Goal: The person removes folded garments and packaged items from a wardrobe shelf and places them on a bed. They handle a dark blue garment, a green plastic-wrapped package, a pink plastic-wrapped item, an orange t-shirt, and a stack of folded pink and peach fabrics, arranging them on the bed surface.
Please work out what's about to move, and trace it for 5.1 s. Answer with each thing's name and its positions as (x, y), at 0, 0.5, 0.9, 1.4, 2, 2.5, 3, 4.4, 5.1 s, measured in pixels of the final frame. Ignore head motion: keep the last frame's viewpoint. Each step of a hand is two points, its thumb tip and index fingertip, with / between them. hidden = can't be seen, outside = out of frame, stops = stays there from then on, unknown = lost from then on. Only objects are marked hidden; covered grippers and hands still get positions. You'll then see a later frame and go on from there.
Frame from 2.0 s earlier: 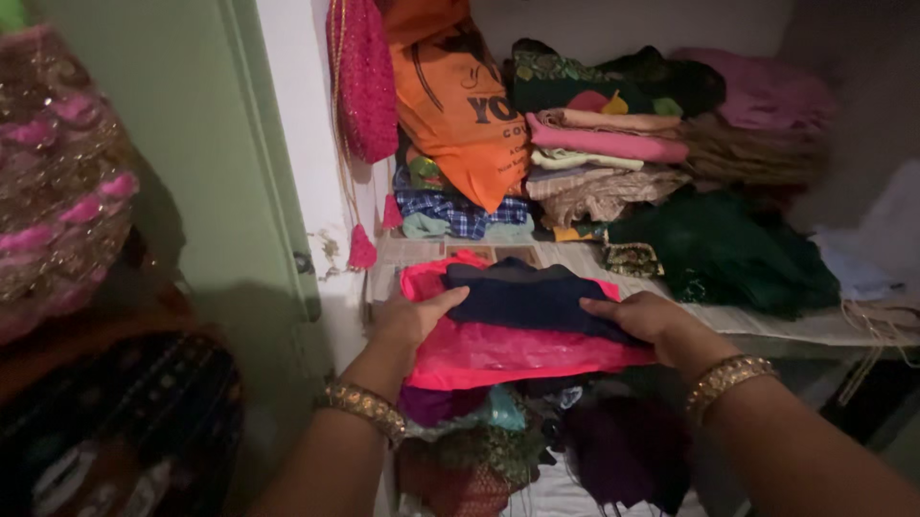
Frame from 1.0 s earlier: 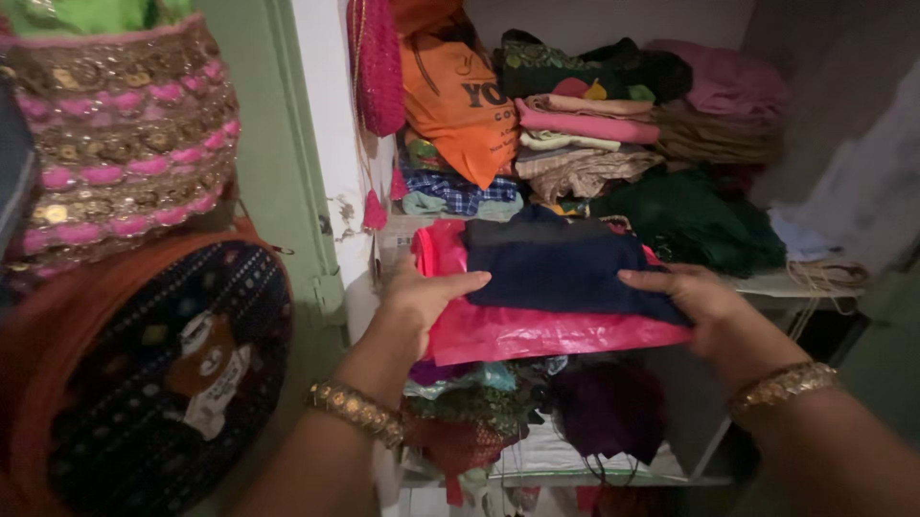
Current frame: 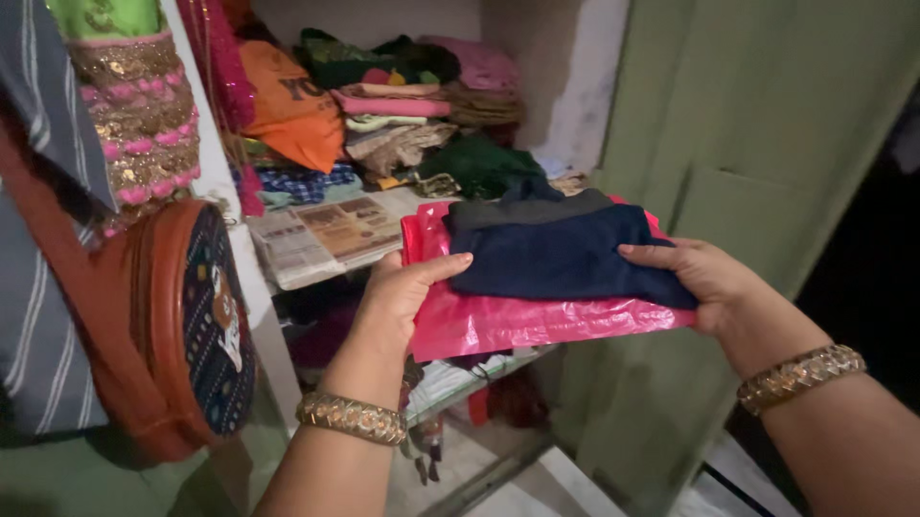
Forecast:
pink plastic package with folded navy garment: (546, 273) (611, 299) (671, 374) (773, 479) outside hidden hidden hidden hidden
left hand: (465, 262)/(450, 229) (514, 302)/(498, 272) (586, 449)/(575, 399) outside unknown
right hand: (626, 250)/(617, 250) (745, 314)/(724, 303) outside/(897, 462) outside unknown

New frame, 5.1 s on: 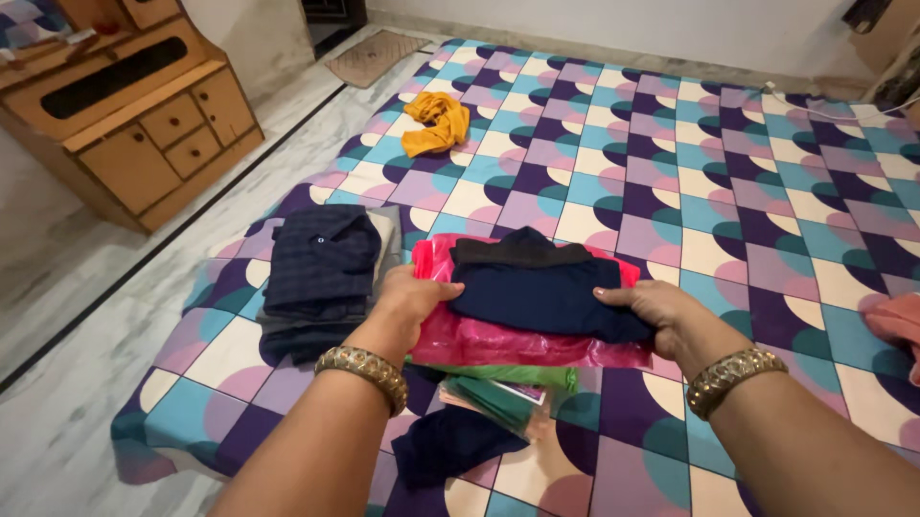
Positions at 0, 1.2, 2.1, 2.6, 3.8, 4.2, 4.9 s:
pink plastic package with folded navy garment: (529, 302) (461, 356) (461, 356) (461, 356) hidden hidden hidden
left hand: (460, 286)/(448, 277) (441, 237)/(410, 221) outside unknown
right hand: (599, 292)/(598, 298) (482, 233)/(483, 226) outside unknown

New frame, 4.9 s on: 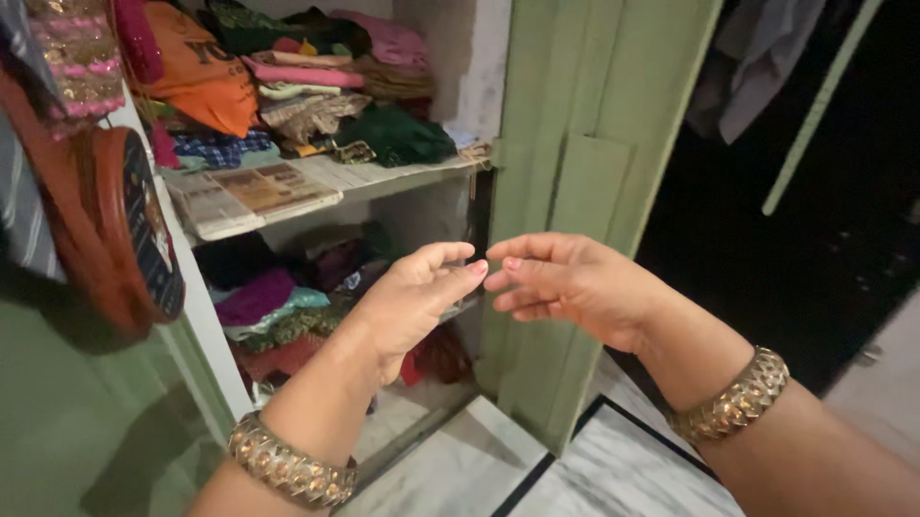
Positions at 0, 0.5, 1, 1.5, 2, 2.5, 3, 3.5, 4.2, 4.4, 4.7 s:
orange printed cloth bag: (201, 72) (201, 72) (201, 72) (201, 72) (201, 72) (201, 72) (209, 20) (186, 27) (172, 26) (172, 26) (173, 19)
left hand: (482, 266)/(476, 255) (415, 198)/(410, 193) (366, 143)/(333, 135) (298, 109)/(246, 99) (232, 66)/(166, 58) (162, 37)/(77, 27) (182, 43)/(123, 38) (146, 51)/(145, 66) (207, 88)/(212, 107) (204, 89)/(211, 97) (212, 69)/(218, 78)
right hand: (512, 263)/(493, 259) (438, 194)/(427, 195) (404, 142)/(390, 146) (336, 117)/(323, 115) (288, 99)/(284, 81) (243, 77)/(234, 53) (220, 102)/(207, 50) (231, 87)/(222, 39) (258, 86)/(268, 56) (265, 84)/(278, 60) (256, 74)/(269, 68)

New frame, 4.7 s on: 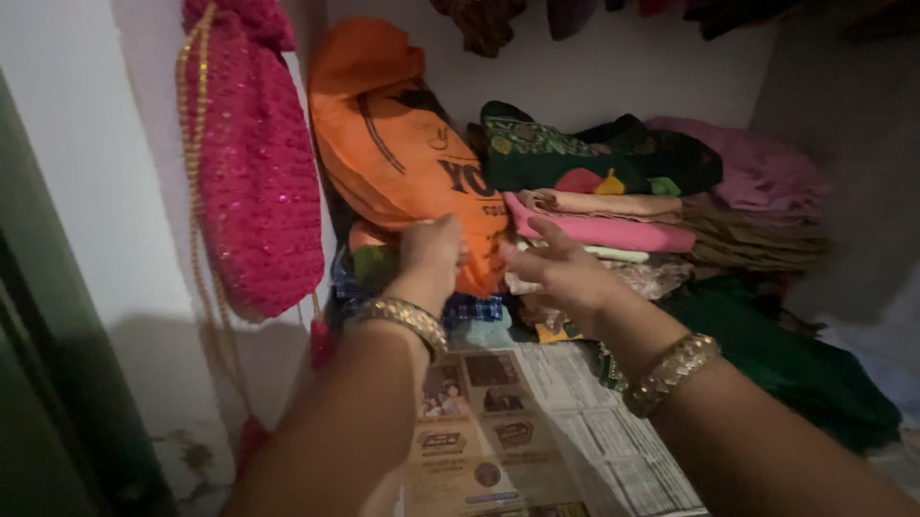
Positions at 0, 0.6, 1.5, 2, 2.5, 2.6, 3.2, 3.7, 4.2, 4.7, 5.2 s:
orange printed cloth bag: (410, 158) (410, 213) (441, 241) (440, 303) (441, 359) (442, 396) (415, 451) (443, 446) (488, 466) (510, 508) (492, 508)
left hand: (455, 216)/(458, 230) (399, 243)/(383, 257) (389, 207)/(362, 217) (400, 247)/(339, 238) (501, 362)/(477, 354) (534, 407)/(524, 386) (506, 486)/(442, 409) (323, 434)/(233, 397) (283, 402)/(361, 426) (427, 453)/(303, 426) outside/(377, 503)
right hand: (508, 251)/(536, 225) (488, 259)/(505, 250) (540, 280)/(543, 235) (526, 334)/(533, 282) (541, 367)/(541, 309) (542, 368)/(546, 321) (528, 443)/(498, 447) (555, 507)/(552, 456) (643, 503)/(635, 453) (644, 394)/(615, 431) (552, 450)/(547, 472)

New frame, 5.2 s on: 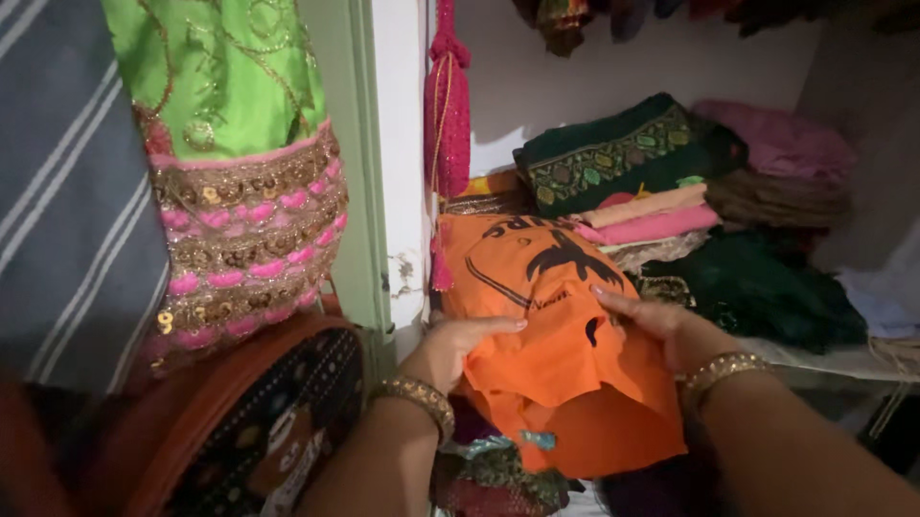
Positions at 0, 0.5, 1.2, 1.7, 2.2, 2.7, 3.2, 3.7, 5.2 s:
orange printed cloth bag: (558, 330) (565, 328) (683, 384) outside hidden hidden hidden hidden hidden
left hand: (517, 327)/(487, 332) (507, 344)/(491, 329) (614, 366)/(601, 337) outside/(827, 485) unknown
right hand: (596, 291)/(593, 322) (615, 322)/(611, 336) (813, 368)/(782, 378) outside unknown

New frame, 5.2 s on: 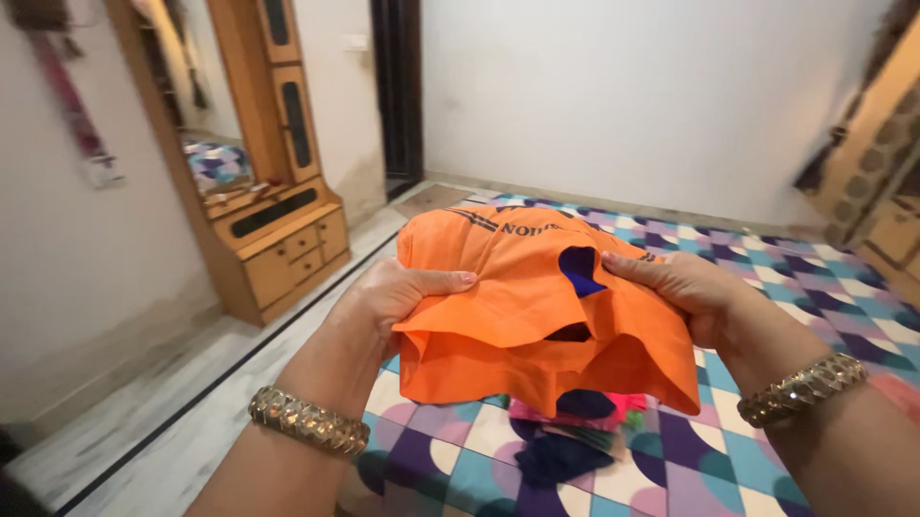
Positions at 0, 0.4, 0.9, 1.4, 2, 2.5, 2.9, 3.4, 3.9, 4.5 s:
orange printed cloth bag: (539, 304) (624, 312) (813, 333) outside outside outside outside outside outside outside
left hand: (471, 273)/(474, 266) (555, 271)/(554, 266) (741, 278)/(733, 281) outside outside outside outside outside outside outside
right hand: (612, 258)/(598, 277) (714, 275)/(694, 294) outside/(891, 318) outside outside outside outside outside outside outside

